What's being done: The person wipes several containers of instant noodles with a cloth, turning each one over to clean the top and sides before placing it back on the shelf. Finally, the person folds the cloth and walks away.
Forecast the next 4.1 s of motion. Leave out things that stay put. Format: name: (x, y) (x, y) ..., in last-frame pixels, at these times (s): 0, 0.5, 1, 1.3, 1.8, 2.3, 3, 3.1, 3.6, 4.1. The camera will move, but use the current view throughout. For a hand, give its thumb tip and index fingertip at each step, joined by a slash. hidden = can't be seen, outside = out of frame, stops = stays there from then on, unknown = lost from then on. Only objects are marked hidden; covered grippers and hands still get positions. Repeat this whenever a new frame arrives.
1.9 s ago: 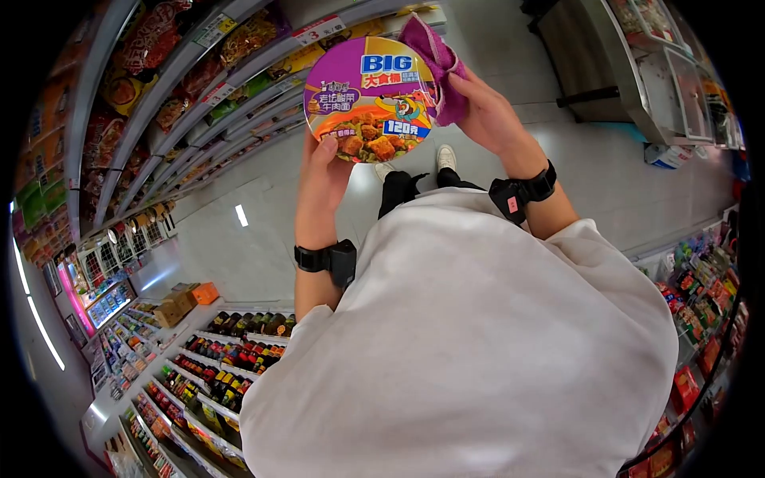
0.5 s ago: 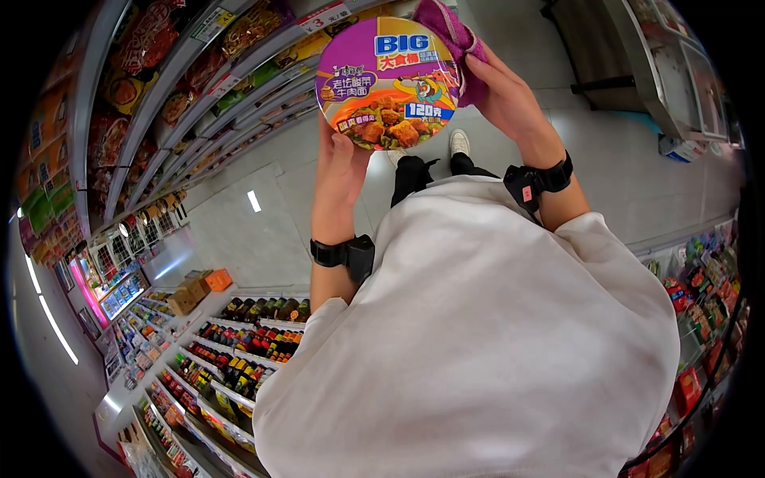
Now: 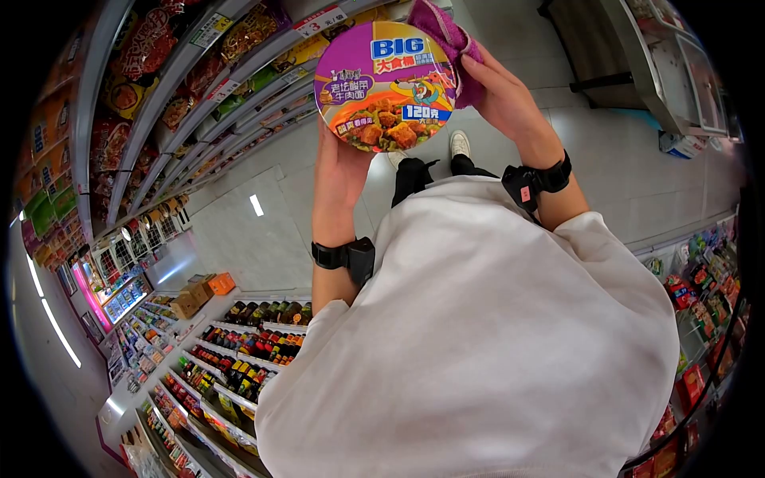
purple instant noodle cup: (385, 86) (385, 91) (383, 90) (382, 90) (400, 112) (386, 115) (377, 101) (381, 101) (373, 112) (374, 104)
magenta cleaning cloth: (452, 45) (450, 48) (446, 46) (444, 46) (430, 54) (417, 52) (357, 104) (364, 130) (381, 59) (362, 92)
right hand: (466, 56)/(444, 36) (454, 70)/(439, 40) (448, 78)/(435, 41) (445, 78)/(433, 40) (433, 78)/(425, 58) (433, 65)/(414, 58) (402, 137)/(375, 127) (412, 159)/(381, 158) (433, 94)/(392, 56) (416, 118)/(372, 101)

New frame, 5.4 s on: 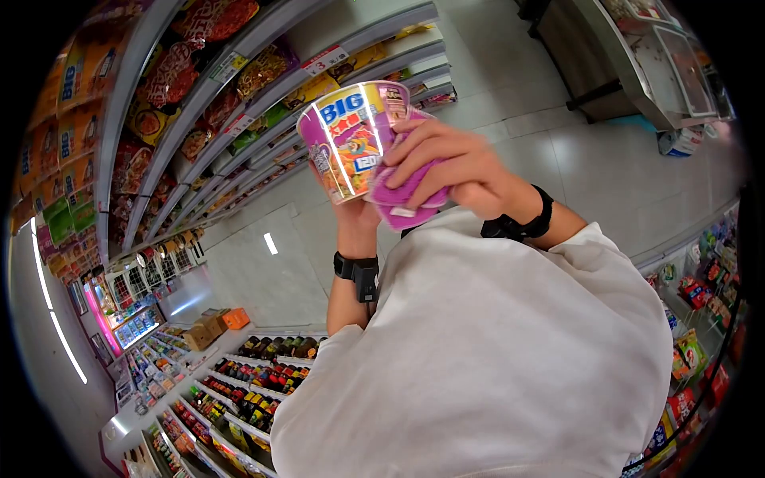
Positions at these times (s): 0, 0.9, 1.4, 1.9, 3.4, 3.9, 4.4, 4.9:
purple instant noodle cup: (354, 139) (347, 141) (327, 110) (307, 116) hidden hidden hidden hidden
magenta cleaning cloth: (409, 185) (370, 145) (378, 132) (415, 131) hidden hidden hidden hidden
left hand: (309, 162)/(360, 130) (302, 177)/(351, 125) (287, 160)/(348, 105) (281, 141)/(330, 91) unknown
right hand: (453, 190)/(417, 198) (409, 167)/(360, 157) (383, 167)/(351, 160) (432, 146)/(415, 145) unknown

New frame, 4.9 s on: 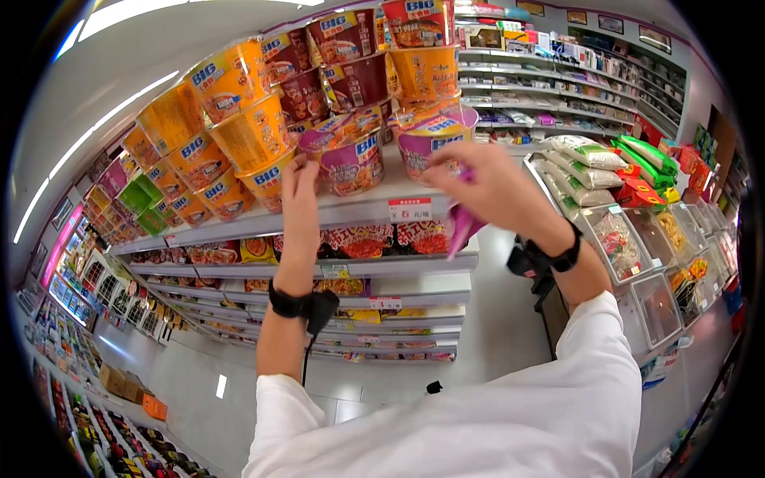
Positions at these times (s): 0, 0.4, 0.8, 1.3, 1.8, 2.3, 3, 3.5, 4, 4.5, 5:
purple instant noodle cup: (347, 155) (347, 151) (320, 175) (390, 281) (419, 296) (425, 302) (425, 316) (440, 319) (425, 328) (418, 326) (438, 328)
magenta cleaning cloth: (464, 221) (372, 202) (390, 268) (443, 307) (472, 318) (465, 339) (432, 309) (408, 328) (449, 304) (436, 343) (467, 313)
left hand: (307, 162)/(308, 153) (314, 131)/(318, 129) (251, 193)/(283, 158) (337, 288)/(362, 268) (420, 358)/(411, 321) (398, 325)/(407, 303) (405, 332)/(402, 300) (411, 330)/(410, 309) (402, 344)/(401, 313) (393, 341)/(394, 315) (405, 323)/(438, 326)
right hand: (432, 185)/(436, 163) (345, 167)/(376, 143) (365, 255)/(374, 158) (435, 267)/(429, 244) (458, 284)/(450, 262) (463, 311)/(457, 296) (457, 327)/(437, 303) (423, 342)/(416, 324) (460, 317)/(449, 296) (446, 361)/(434, 345) (464, 330)/(464, 302)

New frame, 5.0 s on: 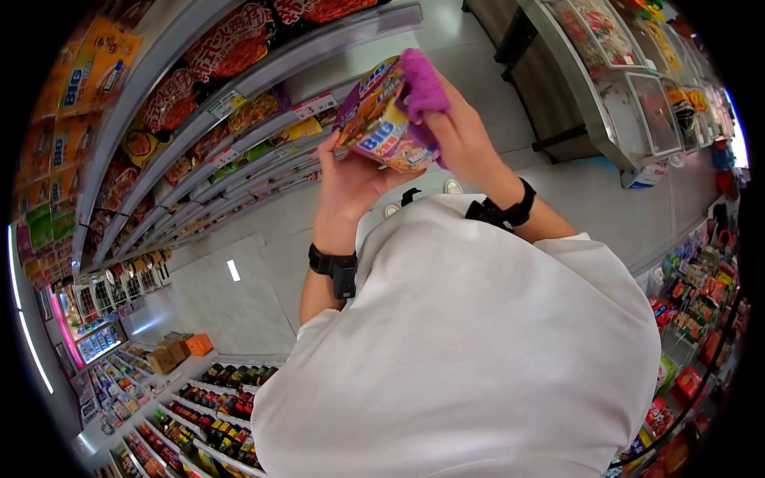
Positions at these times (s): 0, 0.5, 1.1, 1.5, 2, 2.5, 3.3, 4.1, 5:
purple instant noodle cup: (386, 119) (391, 123) (360, 119) (359, 117) (371, 136) (374, 134) (382, 133) (383, 159) (397, 136)
magenta cleaning cloth: (424, 88) (410, 77) (390, 103) (391, 148) (423, 90) (367, 105) (391, 72) (394, 100) (415, 62)
left hand: (335, 128)/(387, 116) (327, 130)/(386, 111) (309, 114)/(366, 102) (288, 137)/(348, 96) (293, 145)/(352, 105) (290, 129)/(348, 98) (337, 113)/(382, 99) (327, 121)/(370, 108) (327, 124)/(388, 116)
right hand: (427, 115)/(414, 73) (431, 98)/(420, 63) (400, 129)/(382, 92) (418, 136)/(387, 85) (457, 90)/(419, 60) (404, 136)/(385, 88) (451, 110)/(416, 57) (452, 145)/(406, 84) (441, 91)/(421, 54)

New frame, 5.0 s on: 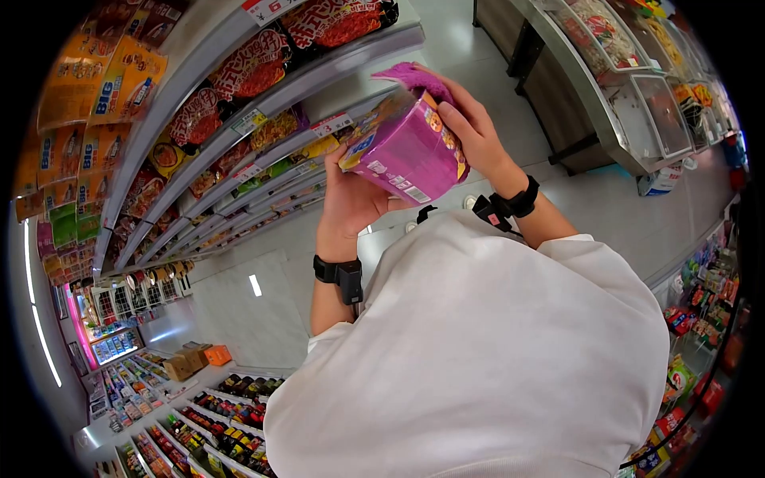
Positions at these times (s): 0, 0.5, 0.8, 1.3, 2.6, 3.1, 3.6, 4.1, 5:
purple instant noodle cup: (404, 149) (378, 122) (369, 133) (277, 61) hidden hidden hidden hidden hidden
magenta cleaning cloth: (416, 80) (421, 98) (427, 159) (432, 128) outside outside (377, 168) (373, 195) (388, 208)
left hand: (340, 139)/(397, 131) (334, 160)/(357, 128) (324, 155)/(352, 129) (208, 126)/(257, 79) unknown
right hand: (441, 105)/(422, 72) (443, 81)/(405, 83) (434, 98)/(403, 111) (408, 158)/(379, 2) unknown

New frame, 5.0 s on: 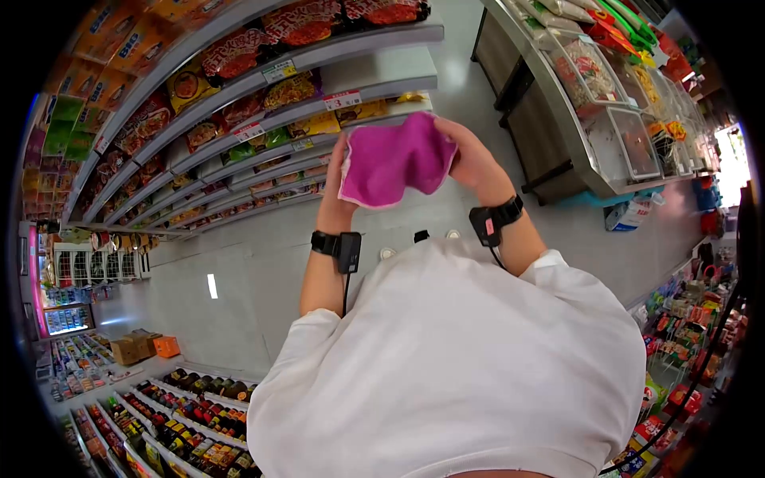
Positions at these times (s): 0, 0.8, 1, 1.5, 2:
magenta cleaning cloth: (394, 161) (430, 161) (436, 160) (442, 147) (517, 143)
left hand: (334, 135)/(361, 127) (391, 149)/(389, 133) (395, 165)/(389, 125) (394, 134)/(400, 130) (513, 153)/(515, 128)
right hand: (438, 122)/(421, 120) (464, 156)/(449, 153) (467, 150)/(453, 146) (493, 141)/(482, 128) (537, 139)/(515, 134)

